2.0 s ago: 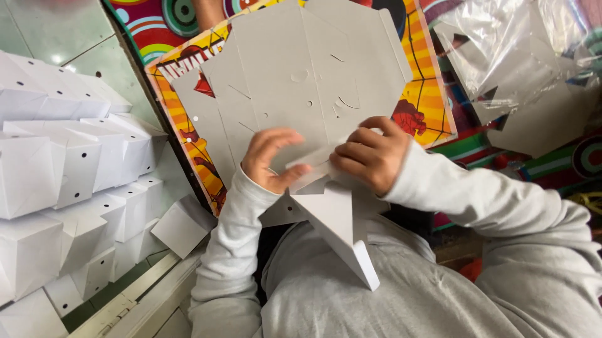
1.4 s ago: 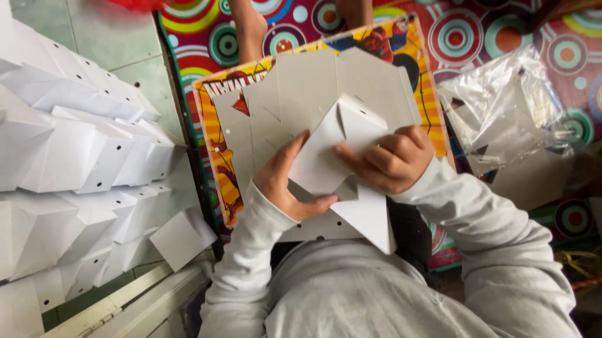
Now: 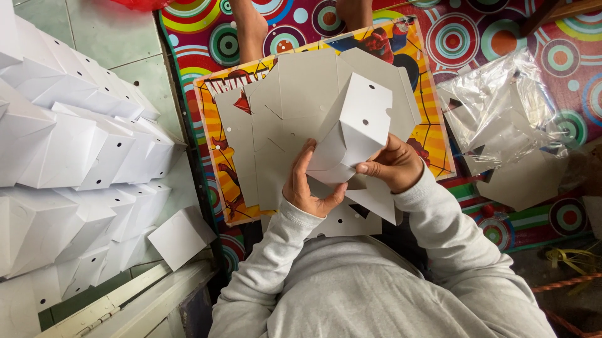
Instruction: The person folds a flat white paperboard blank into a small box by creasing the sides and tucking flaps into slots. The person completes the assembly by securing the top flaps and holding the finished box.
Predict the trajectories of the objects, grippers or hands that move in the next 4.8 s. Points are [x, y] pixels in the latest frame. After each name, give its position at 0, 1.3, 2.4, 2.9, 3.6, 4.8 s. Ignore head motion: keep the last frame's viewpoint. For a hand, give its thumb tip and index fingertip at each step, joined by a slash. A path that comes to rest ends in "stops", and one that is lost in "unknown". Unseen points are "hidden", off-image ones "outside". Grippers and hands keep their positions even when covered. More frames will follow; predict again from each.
white paperboard box: [350, 136] [320, 164] [329, 168] [325, 167] [317, 141] [319, 141]
left hand: [345, 182]/[311, 149] [288, 172]/[281, 138] [305, 220]/[281, 135] [302, 227]/[283, 141] [238, 158]/[262, 135] [258, 145]/[291, 129]
right hand: [355, 166]/[364, 151] [377, 144]/[382, 95] [374, 173]/[377, 128] [372, 143]/[367, 146] [360, 171]/[362, 165] [349, 186]/[398, 140]

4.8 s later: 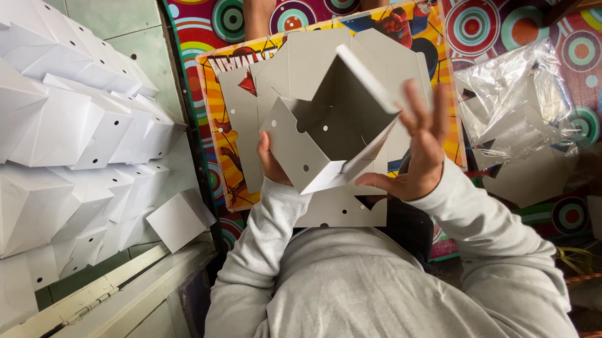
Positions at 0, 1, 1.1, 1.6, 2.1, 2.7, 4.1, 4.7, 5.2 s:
white paperboard box: [327, 130] [323, 132] [319, 135] [316, 157] [332, 184] [332, 177] [334, 170] [306, 140] [310, 130]
left hand: [263, 132]/[298, 116] [265, 126]/[308, 116] [266, 127]/[307, 116] [274, 144]/[301, 119] [291, 223]/[304, 138] [306, 219]/[312, 144] [317, 215]/[316, 143] [263, 139]/[303, 115] [276, 128]/[312, 115]
right hand: [359, 180]/[417, 136] [346, 165]/[351, 157] [349, 166]/[349, 160] [349, 191]/[359, 179] [394, 228]/[375, 193] [368, 198]/[368, 180] [357, 187]/[339, 172] [348, 205]/[336, 169] [330, 165]/[320, 173]

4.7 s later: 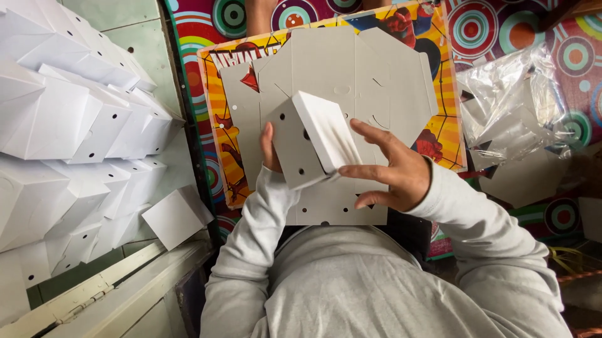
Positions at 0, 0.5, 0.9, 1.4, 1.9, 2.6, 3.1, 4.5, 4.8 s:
white paperboard box: [312, 139] [316, 129] [324, 132] [332, 130] [327, 129] [321, 137] [321, 135] [337, 152] [335, 154]
left hand: [268, 137]/[308, 114] [281, 127]/[317, 114] [296, 125]/[318, 118] [298, 127]/[314, 116] [299, 122]/[324, 111] [298, 137]/[313, 123] [290, 131]/[316, 117] [333, 188]/[291, 137] [329, 196]/[295, 141]
right hand: [353, 205]/[343, 168] [337, 164]/[326, 172] [347, 170]/[367, 165] [357, 159]/[375, 156] [350, 160]/[359, 157] [345, 206]/[364, 152] [331, 181]/[346, 171] [333, 189]/[365, 132] [330, 186]/[356, 133]

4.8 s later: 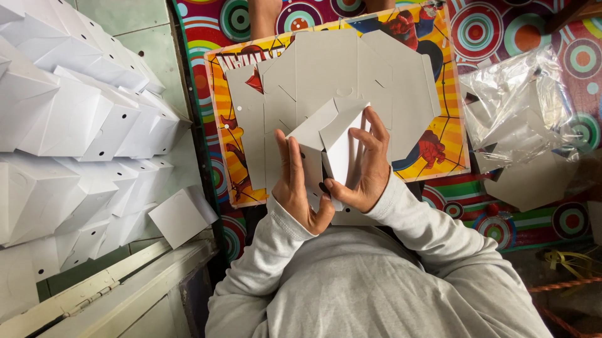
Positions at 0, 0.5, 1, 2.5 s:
white paperboard box: [331, 150] [324, 146] [329, 141] [304, 139]
left hand: [325, 192]/[291, 136] [321, 197]/[287, 139] [333, 194]/[295, 141] [272, 178]/[243, 140]
right hand: [326, 183]/[352, 130] [321, 180]/[345, 127] [323, 195]/[344, 136] [343, 151]/[340, 108]

